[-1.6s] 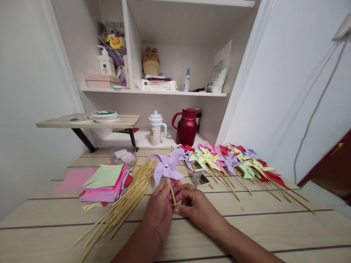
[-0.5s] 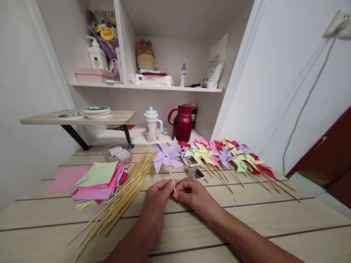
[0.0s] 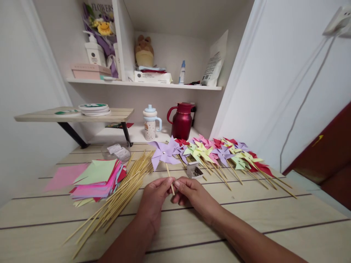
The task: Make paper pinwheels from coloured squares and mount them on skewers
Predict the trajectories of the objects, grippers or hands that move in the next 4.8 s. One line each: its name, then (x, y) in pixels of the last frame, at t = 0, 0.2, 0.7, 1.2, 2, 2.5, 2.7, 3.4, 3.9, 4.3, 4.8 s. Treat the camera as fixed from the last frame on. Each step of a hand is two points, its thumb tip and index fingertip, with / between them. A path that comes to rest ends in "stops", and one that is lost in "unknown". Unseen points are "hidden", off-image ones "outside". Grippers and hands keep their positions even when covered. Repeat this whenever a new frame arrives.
purple paper pinwheel on a skewer: (165, 153) (165, 152) (165, 152) (162, 152) (163, 148) (174, 136) (184, 131) (245, 144) (245, 150) (244, 151) (247, 145)
left hand: (175, 177)/(177, 182) (175, 178)/(177, 184) (176, 179)/(177, 181) (175, 178)/(176, 179) (181, 180)/(177, 176) (165, 169)/(168, 172) (177, 175)/(175, 178) (180, 181)/(179, 183) (181, 182)/(181, 184) stops
right hand: (173, 182)/(175, 193) (173, 182)/(175, 194) (169, 192)/(174, 192) (172, 181)/(173, 190) (175, 183)/(178, 187) (185, 172)/(187, 175) (191, 165)/(194, 168) (256, 176)/(260, 183) (260, 179)/(259, 184) (259, 181)/(258, 185) (266, 175)/(261, 180)

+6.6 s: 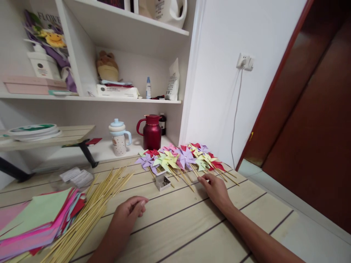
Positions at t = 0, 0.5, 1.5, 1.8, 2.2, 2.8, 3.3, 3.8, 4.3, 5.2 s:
purple paper pinwheel on a skewer: (185, 157) (192, 155) (199, 153) (201, 155) (201, 156) stops
left hand: (145, 202)/(148, 203) (145, 202)/(148, 204) (146, 201)/(148, 203) (146, 201)/(147, 203) (146, 202)/(148, 203) (146, 201)/(148, 203) (145, 202)/(149, 203) (139, 205)/(146, 204) (94, 183)/(103, 175) (44, 234)/(51, 213)
right hand: (200, 177)/(201, 183) (204, 175)/(205, 183) (215, 173)/(214, 178) (217, 175)/(217, 180) (218, 175)/(218, 181) (221, 170)/(222, 170) (205, 183)/(201, 181) (162, 239)/(159, 239) (132, 242)/(135, 244) (135, 238)/(133, 245)

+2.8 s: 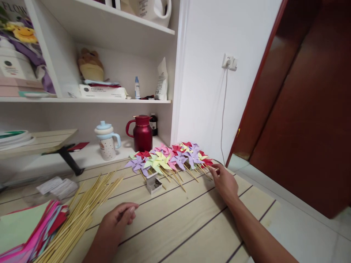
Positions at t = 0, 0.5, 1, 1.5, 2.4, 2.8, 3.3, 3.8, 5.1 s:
left hand: (136, 208)/(138, 209) (134, 209)/(139, 209) (128, 213)/(136, 210) (74, 195)/(85, 185) (14, 260)/(24, 233) (18, 259)/(35, 233) (13, 258)/(27, 233) (19, 248)/(21, 237) outside
right hand: (211, 168)/(212, 168) (195, 183)/(192, 181) (152, 247)/(150, 247) (120, 254)/(124, 255) (124, 250)/(121, 257) (125, 250)/(122, 257) stops

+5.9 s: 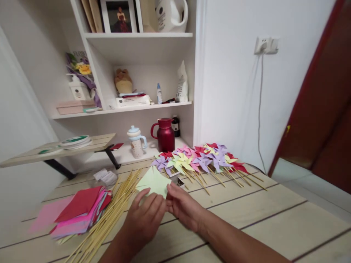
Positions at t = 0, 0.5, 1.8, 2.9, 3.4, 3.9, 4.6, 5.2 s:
light green paper square with diagonal slits: (154, 183) (166, 185) (164, 194) (156, 194) (157, 195) (158, 194) (158, 193) (154, 191)
left hand: (158, 207)/(166, 202) (148, 192)/(144, 178) (155, 192)/(161, 187) (151, 190)/(155, 186) (150, 189)/(156, 186) (136, 185)/(154, 183) (146, 187)/(158, 184) (151, 189)/(155, 184)
right hand: (168, 186)/(162, 185) (172, 184)/(174, 187) (170, 186)/(171, 189) (171, 185)/(166, 185) (166, 194)/(167, 182) (167, 192)/(168, 181) (166, 191)/(168, 181) (166, 194)/(162, 186)

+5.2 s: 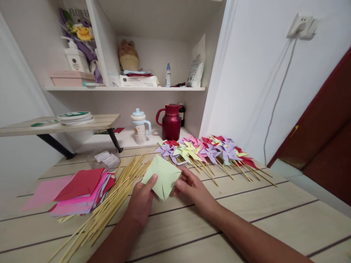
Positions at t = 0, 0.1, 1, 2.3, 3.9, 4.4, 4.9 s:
light green paper square with diagonal slits: (162, 177) (162, 176) (171, 179) (158, 176) (168, 178) stops
left hand: (160, 175)/(162, 170) (160, 175)/(164, 170) (156, 172)/(169, 172) (155, 173)/(159, 167) (168, 177)/(174, 173) (173, 183)/(175, 174) unknown
right hand: (177, 181)/(171, 172) (170, 190)/(168, 178) (177, 182)/(177, 185) (176, 191)/(170, 174) (176, 183)/(176, 189) (177, 183)/(176, 190) (176, 182)/(178, 183)

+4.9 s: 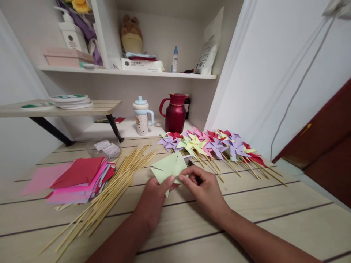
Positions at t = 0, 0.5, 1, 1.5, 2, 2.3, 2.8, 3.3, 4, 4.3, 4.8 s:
light green paper square with diagonal slits: (170, 169) (179, 177) (176, 179) (183, 177) (185, 169) (180, 177) (180, 176) (178, 177) (178, 178) (178, 177) (179, 176)
right hand: (181, 176)/(182, 177) (190, 171)/(194, 147) (185, 180)/(182, 171) (184, 178)/(184, 178) (186, 170)/(183, 167) (181, 177)/(179, 177) (180, 178)/(179, 177) (182, 173)/(177, 182) (180, 177)/(178, 180) stops

